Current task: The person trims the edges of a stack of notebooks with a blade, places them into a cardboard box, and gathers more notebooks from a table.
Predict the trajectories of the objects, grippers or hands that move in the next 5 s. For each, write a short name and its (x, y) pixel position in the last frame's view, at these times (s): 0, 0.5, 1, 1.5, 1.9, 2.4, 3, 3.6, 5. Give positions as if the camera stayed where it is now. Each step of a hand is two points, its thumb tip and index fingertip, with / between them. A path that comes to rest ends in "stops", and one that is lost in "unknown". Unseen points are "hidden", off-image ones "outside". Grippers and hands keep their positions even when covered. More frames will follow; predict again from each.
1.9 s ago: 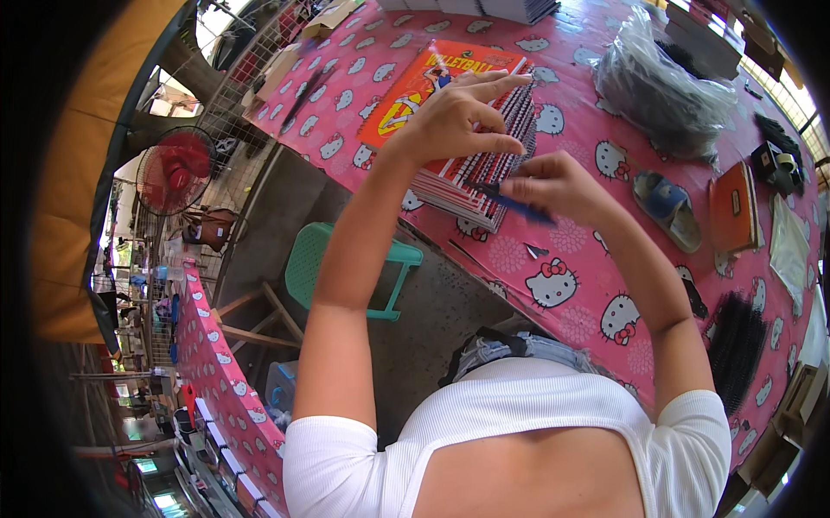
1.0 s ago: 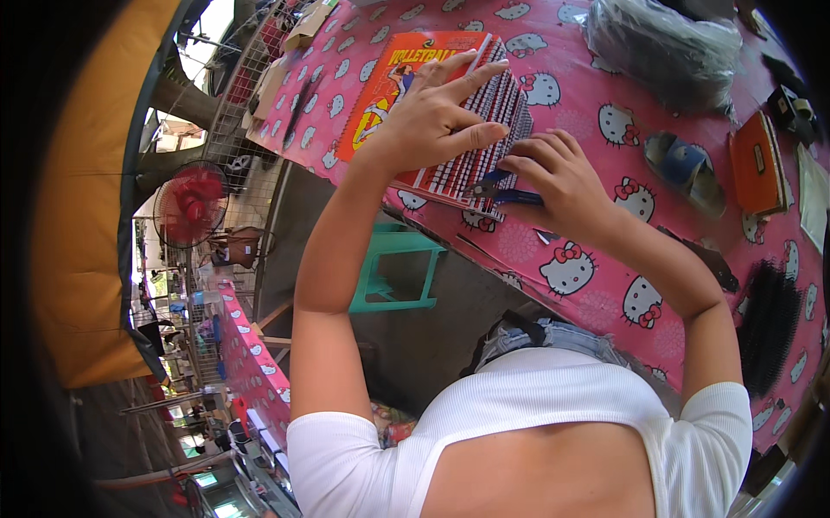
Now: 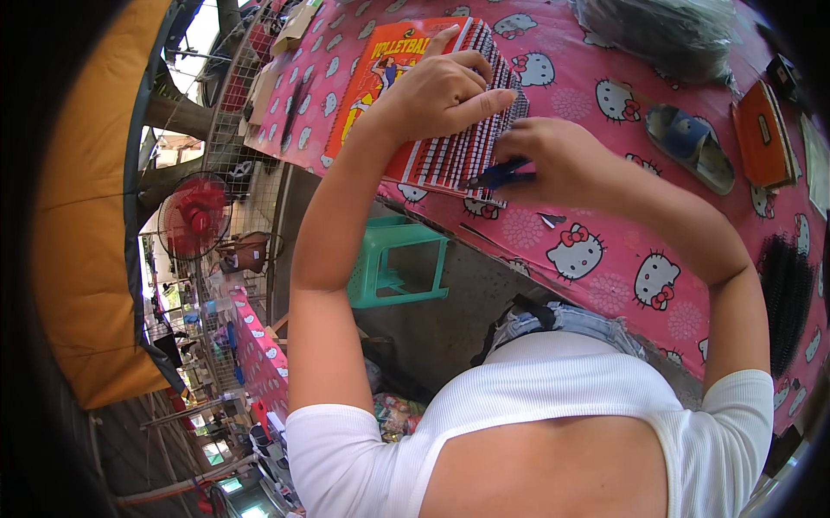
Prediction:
blue-handled cutting pliers: (498, 176) (504, 179) (511, 187) (503, 189) (503, 188) (510, 188) (515, 191) stops
left hand: (505, 104)/(472, 112) (499, 111)/(474, 116) (498, 28)/(488, 19) (501, 28)/(463, 32) (498, 27)/(462, 30) (501, 23)/(471, 21) (498, 25)/(467, 29) (498, 25)/(476, 19) (493, 28)/(462, 37)
right hand: (504, 192)/(513, 164) (517, 196)/(514, 158) (518, 199)/(518, 165) (512, 194)/(515, 180) (513, 200)/(521, 187) (522, 200)/(522, 169) (521, 201)/(527, 179) (530, 206)/(529, 176) (529, 204)/(535, 193)

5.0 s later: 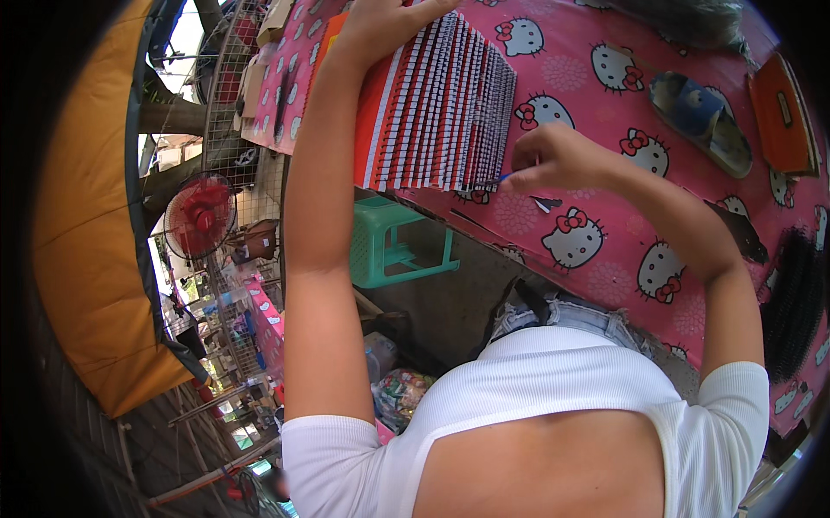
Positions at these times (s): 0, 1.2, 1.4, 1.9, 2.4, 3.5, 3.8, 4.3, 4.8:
blue-handled cutting pliers: (503, 179) (507, 182) (526, 195) (525, 170) (518, 177) (512, 184) (514, 181) (518, 180) (535, 187)
left hand: outside/(423, 13) outside/(433, 6) outside/(434, 5) outside/(432, 5) outside/(431, 3) outside/(433, 3) outside/(431, 5) outside/(432, 3) outside

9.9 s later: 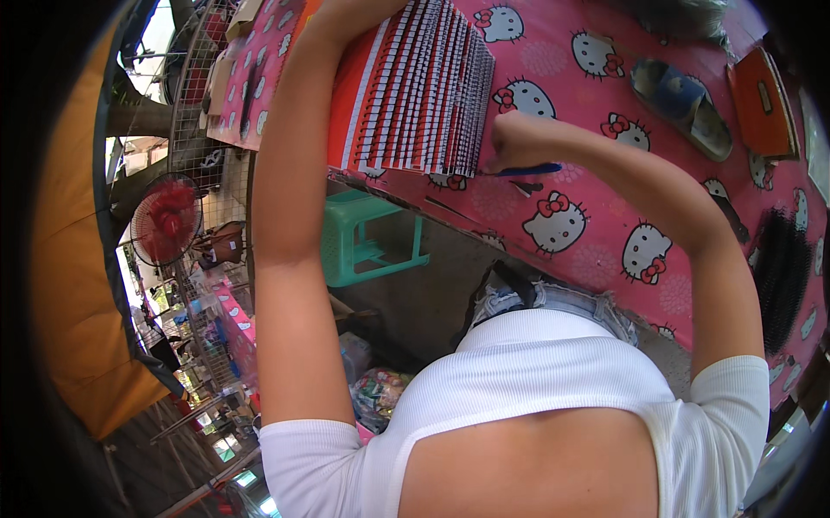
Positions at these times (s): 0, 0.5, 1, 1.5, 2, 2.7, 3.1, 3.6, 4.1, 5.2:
stack of orange volleyball notebooks: (367, 83) (367, 83) (367, 83) (367, 83) (337, 81) (337, 67) (390, 35) (396, 67) (388, 76) (389, 20)
stack of red baseball notebooks: hidden hidden hidden hidden (435, 128) (453, 128) (471, 137) stops
blue-handled cutting pliers: (519, 170) (524, 176) (695, 242) (698, 256) stops
left hand: outside outside outside (215, 63)/(226, 44) (282, 127)/(318, 115) (276, 95)/(332, 84) (331, 94)/(368, 93) (325, 29)/(379, 21) (318, 81)/(353, 47) (352, 113)/(350, 43)
right hand: (497, 175)/(510, 168) (500, 171)/(515, 172) (674, 234)/(703, 228) (612, 206)/(635, 176) (428, 129)/(434, 147) (499, 66)/(477, 117) (561, 49)/(530, 88) outside/(450, 3) (465, 25)/(501, 6) (407, 104)/(425, 43)

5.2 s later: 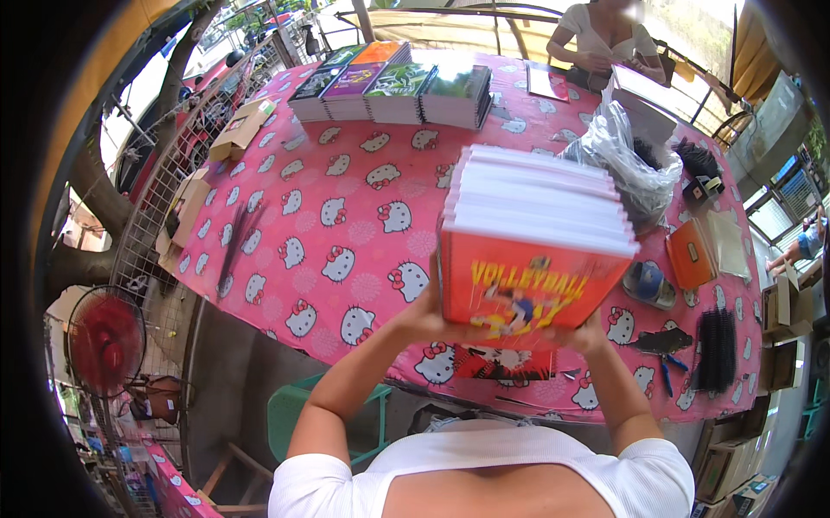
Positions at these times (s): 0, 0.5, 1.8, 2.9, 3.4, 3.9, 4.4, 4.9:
stack of orange volleyball notebooks: (532, 259) (532, 107) (520, 101) stops
stack of red baseball notebooks: (506, 360) (506, 360) (506, 360) (501, 311) (504, 327) (495, 190) (478, 79) (481, 75)
left hand: (483, 336)/(482, 267) (515, 119)/(490, 99) (454, 304)/(443, 303) (470, 314)/(482, 314) (475, 333)/(463, 309) (463, 188)/(450, 166) (462, 65)/(462, 75) (435, 111)/(422, 107)
right hand: (541, 333)/(546, 282) (557, 120)/(556, 110) (568, 260)/(562, 261) (569, 297)/(523, 310) (540, 340)/(539, 316) (530, 191)/(521, 181) (504, 61)/(501, 75) (578, 232)/(594, 214)

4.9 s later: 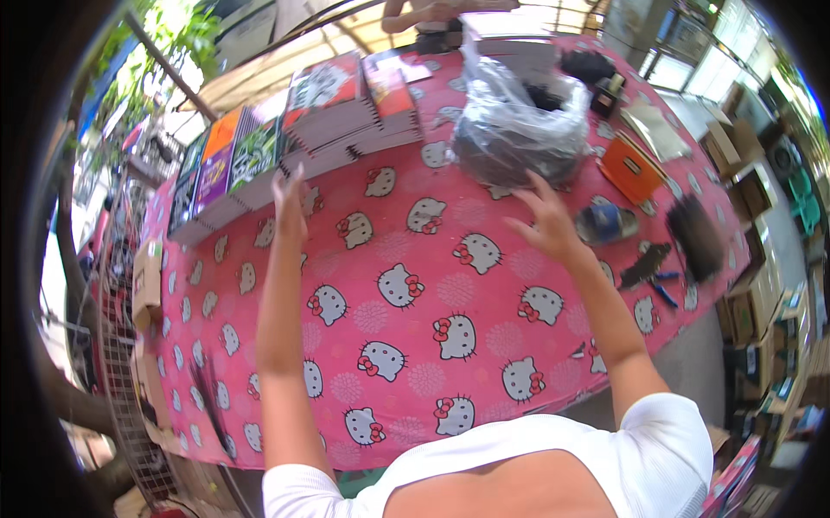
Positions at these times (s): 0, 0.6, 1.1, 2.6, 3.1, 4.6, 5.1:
blue slide sandal: (606, 223) (606, 223) (609, 219) (680, 255) (680, 255) hidden hidden
orange block with slot: (632, 168) (632, 168) (632, 168) (631, 181) (622, 204) hidden hidden
left hand: (303, 172)/(289, 171) (550, 264)/(541, 245) (619, 230)/(579, 201) (624, 176)/(640, 155) (625, 193)/(629, 183) (773, 337)/(773, 320) (785, 285)/(783, 275)
right hand: (517, 218)/(524, 190) (655, 300)/(664, 289) (661, 287)/(667, 282) (687, 311)/(684, 297) (584, 510)/(581, 512) (692, 401)/(687, 406) (721, 380)/(718, 384)

